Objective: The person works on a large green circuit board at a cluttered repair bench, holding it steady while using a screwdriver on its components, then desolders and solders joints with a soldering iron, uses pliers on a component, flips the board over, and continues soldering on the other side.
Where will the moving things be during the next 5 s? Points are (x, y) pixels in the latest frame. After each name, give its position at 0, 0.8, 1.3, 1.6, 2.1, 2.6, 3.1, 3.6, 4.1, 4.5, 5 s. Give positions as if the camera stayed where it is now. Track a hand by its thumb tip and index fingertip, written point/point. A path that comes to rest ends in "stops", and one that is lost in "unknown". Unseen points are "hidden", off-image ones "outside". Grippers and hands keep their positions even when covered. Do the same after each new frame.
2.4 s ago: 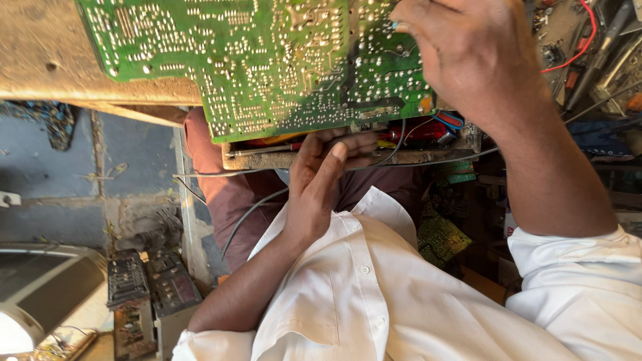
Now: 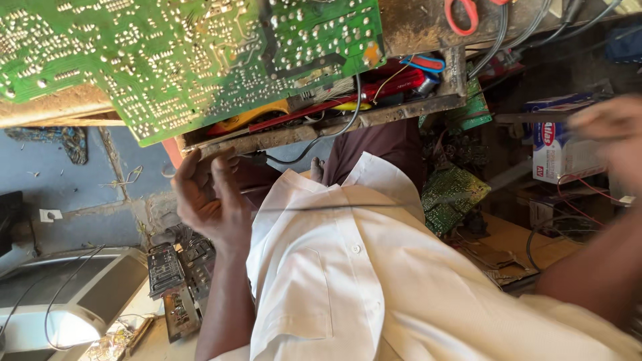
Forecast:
thin black cable: (336, 207) (325, 188) stops
left hand: (218, 160)/(200, 149) (273, 129)/(236, 108) (273, 135)/(239, 109) (275, 126)/(248, 100) (286, 128)/(253, 98) (321, 150)/(287, 127) (319, 172)/(298, 155) (306, 164)/(278, 147) (299, 149)/(270, 125) (283, 130)/(259, 122) (286, 131)/(262, 122)
right hand: (580, 150)/(551, 123) (391, 95)/(393, 86) (385, 92)/(382, 71) (378, 94)/(380, 70) (360, 99)/(349, 82) (347, 103)/(328, 87) (338, 101)/(303, 83) (348, 95)/(334, 78) (360, 81)/(363, 72) (376, 96)/(367, 70) (497, 63)/(515, 48)

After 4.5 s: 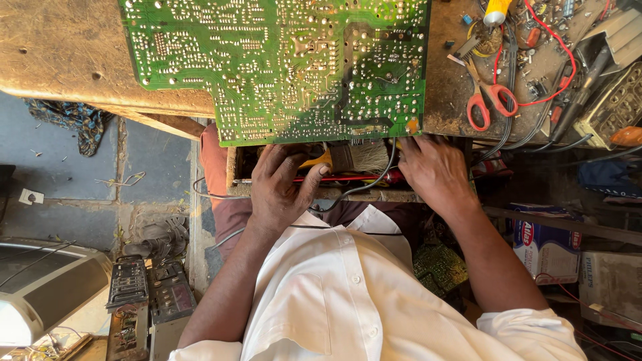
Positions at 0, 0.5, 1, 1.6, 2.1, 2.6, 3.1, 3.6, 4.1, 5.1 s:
yellow-handled screwdriver: hidden (515, 152) (442, 104) (428, 108) (433, 105) (434, 100) (435, 100) (436, 99) (438, 100) (475, 103)
left hand: (327, 168)/(309, 156) (329, 169)/(310, 157) (301, 156)/(299, 158) (283, 162)/(288, 166) (292, 160)/(296, 162) (303, 157)/(302, 161) (306, 158)/(303, 162) (308, 157)/(304, 162) (309, 157)/(303, 163) (312, 155)/(306, 157)
right hand: (404, 160)/(401, 138) (517, 158)/(532, 151) (448, 120)/(466, 108) (437, 125)/(450, 115) (448, 120)/(461, 114) (445, 117)/(459, 109) (441, 118)/(457, 109) (443, 118)/(457, 110) (445, 118)/(459, 110) (482, 124)/(497, 115)

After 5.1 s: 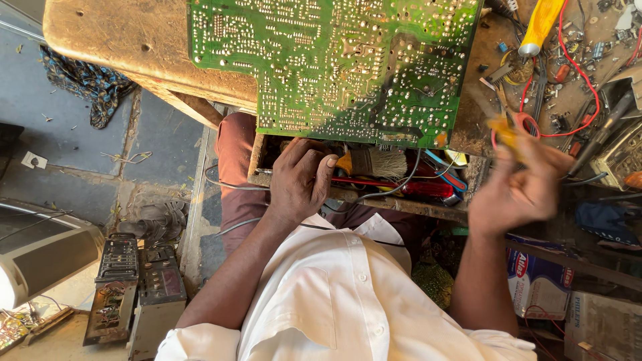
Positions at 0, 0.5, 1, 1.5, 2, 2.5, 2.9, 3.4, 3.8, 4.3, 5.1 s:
large green circuit board: (336, 58) (336, 58) (336, 58) (338, 69) (334, 64) (336, 96) (340, 92) (338, 89) (338, 89) (338, 89) (324, 103)
yellow-handled screwdriver: (500, 128) (453, 178) (426, 159) stops
left hand: (334, 156)/(328, 158) (332, 156)/(326, 160) (301, 148)/(310, 148) (289, 134)/(284, 125) (268, 120)/(265, 108) (240, 131)/(253, 136) (263, 155)/(270, 128) (269, 164)/(279, 143) (260, 163)/(263, 145) (266, 153)/(275, 144) (260, 153)/(265, 135)
right hand: (503, 149)/(520, 142) (465, 190)/(472, 183) (442, 177)/(456, 166) (448, 160)/(452, 144) (418, 159)/(417, 160) (381, 204)/(384, 202) (408, 192)/(416, 193) (424, 179)/(432, 177) (428, 182)/(436, 180) (510, 184)/(530, 177) (417, 168)/(428, 154)

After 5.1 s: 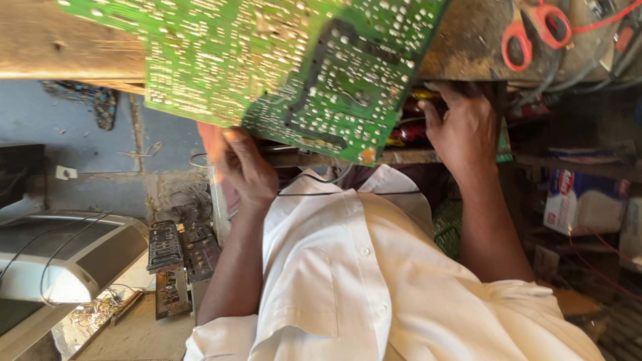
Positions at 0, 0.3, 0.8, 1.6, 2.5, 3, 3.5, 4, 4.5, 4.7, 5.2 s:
large green circuit board: (266, 60) (264, 55) (260, 55) (264, 60) (263, 59) (265, 57) (262, 53) (261, 50) stops
yellow-handled screwdriver: (423, 94) (423, 94) (510, 120) (426, 145) (407, 149) (427, 142) (432, 134) (435, 125) (447, 119) stops
left hand: (230, 133)/(234, 109) (235, 132)/(254, 117) (248, 128)/(254, 107) (254, 126)/(260, 109) stops
right hand: (422, 106)/(433, 85) (427, 105)/(439, 92) (537, 117)/(532, 104) (423, 149)/(458, 141) (400, 149)/(435, 143) (415, 143)/(449, 141) (423, 132)/(452, 128) (430, 127)/(460, 119) (436, 121)/(464, 115) stops

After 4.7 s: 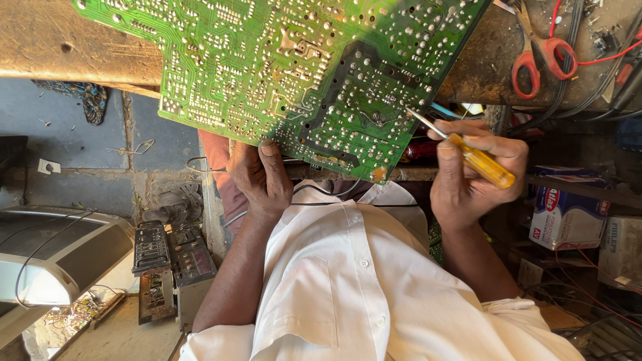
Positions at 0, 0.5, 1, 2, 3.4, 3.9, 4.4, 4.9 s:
large green circuit board: (289, 70) (289, 70) (289, 71) (292, 69) (273, 57) (274, 59) (277, 65) (298, 71)
yellow-handled screwdriver: (461, 147) (463, 144) (482, 133) (462, 145) hidden hidden hidden (516, 131)
left hand: (265, 141)/(271, 126) (264, 141)/(270, 125) (264, 140)/(272, 126) (266, 140)/(274, 129) (258, 142)/(257, 116) (262, 142)/(262, 120) (264, 142)/(270, 126) (269, 138)/(277, 124)
right hand: (448, 143)/(475, 140) (446, 143)/(475, 138) (475, 136)/(492, 133) (451, 140)/(477, 134) unknown

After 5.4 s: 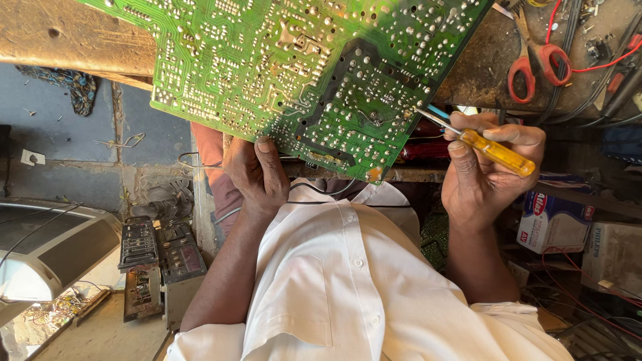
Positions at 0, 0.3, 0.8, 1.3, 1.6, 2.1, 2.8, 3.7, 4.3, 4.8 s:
large green circuit board: (291, 68) (290, 69) (291, 69) (292, 69) (294, 67) (296, 65) (298, 63) stops
yellow-handled screwdriver: (475, 140) (466, 140) (465, 142) (467, 142) (471, 134) (466, 139) (463, 140) (434, 128) (428, 134) (429, 133)
right hand: (454, 142)/(493, 137) (448, 142)/(486, 135) (441, 144)/(484, 139) (448, 140)/(484, 136) (452, 130)/(483, 133) (448, 135)/(479, 135) (446, 138)/(480, 135) (407, 128)/(449, 123) (402, 130)/(440, 128) (404, 129)/(442, 128)

